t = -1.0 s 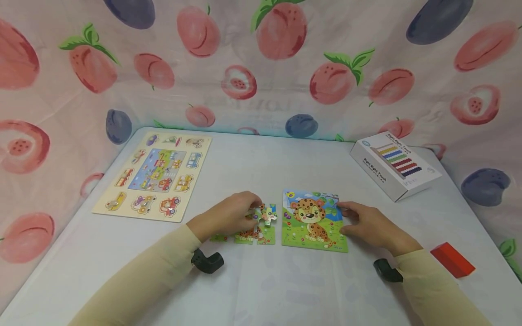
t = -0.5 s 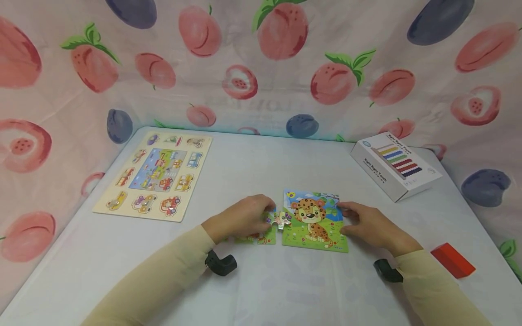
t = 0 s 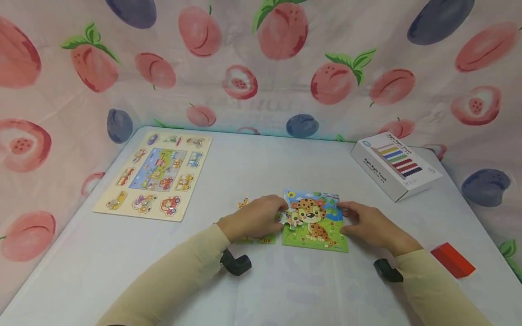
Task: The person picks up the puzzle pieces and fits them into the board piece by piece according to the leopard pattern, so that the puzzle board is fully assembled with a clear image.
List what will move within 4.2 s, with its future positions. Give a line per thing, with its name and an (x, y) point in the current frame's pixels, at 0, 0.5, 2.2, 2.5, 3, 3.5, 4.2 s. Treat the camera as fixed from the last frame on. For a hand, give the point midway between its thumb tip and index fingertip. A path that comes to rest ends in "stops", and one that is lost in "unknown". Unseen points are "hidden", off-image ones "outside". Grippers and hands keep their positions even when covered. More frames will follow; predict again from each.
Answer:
left hand: (285, 217) (290, 217) (295, 214) (295, 214) (295, 214) (290, 211) (263, 207)

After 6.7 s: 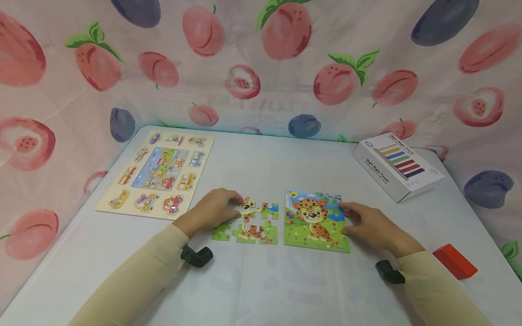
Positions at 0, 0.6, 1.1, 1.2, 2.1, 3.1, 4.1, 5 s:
jigsaw piece with leopard face: (249, 208) (249, 207) (249, 206) (250, 205) (267, 206) (293, 214) (313, 215) (314, 215)
left hand: (243, 209) (244, 208) (245, 206) (246, 206) (263, 204) (291, 213) (311, 216) (311, 214)

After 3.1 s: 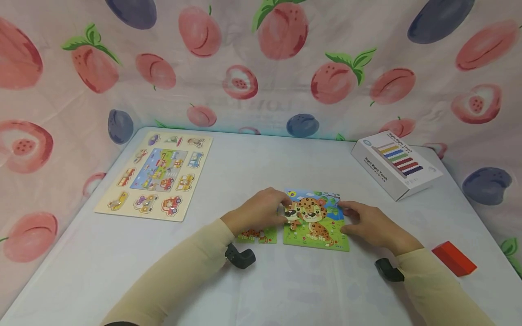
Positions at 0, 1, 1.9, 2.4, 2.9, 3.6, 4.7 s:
jigsaw piece with leopard face: (292, 214) (311, 215) stops
left hand: (290, 213) (310, 215) (310, 213) (311, 214) (313, 216) (314, 217) (288, 206)

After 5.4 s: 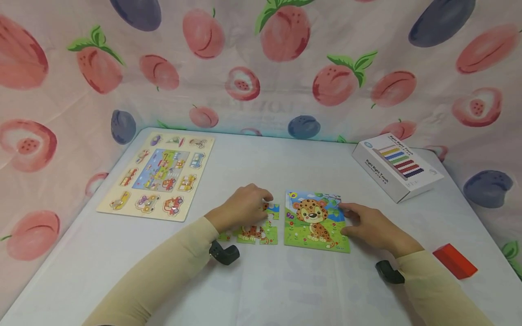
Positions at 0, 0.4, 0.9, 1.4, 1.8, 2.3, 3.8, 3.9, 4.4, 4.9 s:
jigsaw piece with blue pond: (272, 212) (272, 211) (272, 212) (270, 210) (272, 209) (280, 212) (319, 214) (322, 215) (331, 219) (334, 219)
left hand: (271, 207) (268, 209) (268, 209) (266, 207) (268, 206) (277, 211) (312, 217) (313, 218) (320, 220) (324, 219)

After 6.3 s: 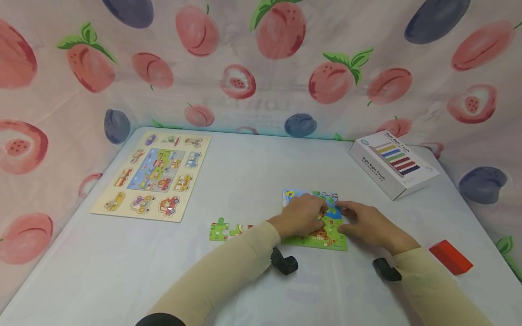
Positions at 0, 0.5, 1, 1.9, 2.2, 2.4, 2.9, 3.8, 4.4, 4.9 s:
left hand: (326, 216) (326, 216) (326, 216) (297, 210) (279, 217) (271, 223) (264, 230) stops

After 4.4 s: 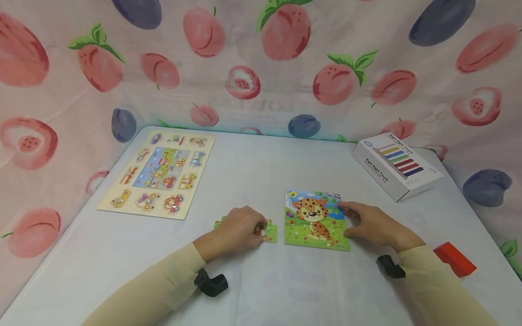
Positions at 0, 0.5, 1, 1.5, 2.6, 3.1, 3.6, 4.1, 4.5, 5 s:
green corner jigsaw piece with leopard tail: (270, 234) (272, 230) (282, 231) (295, 233) (318, 233) (326, 234) (334, 235) (336, 237) stops
left hand: (266, 233) (268, 229) (277, 230) (288, 232) (311, 230) (319, 233) (326, 233) (329, 233) stops

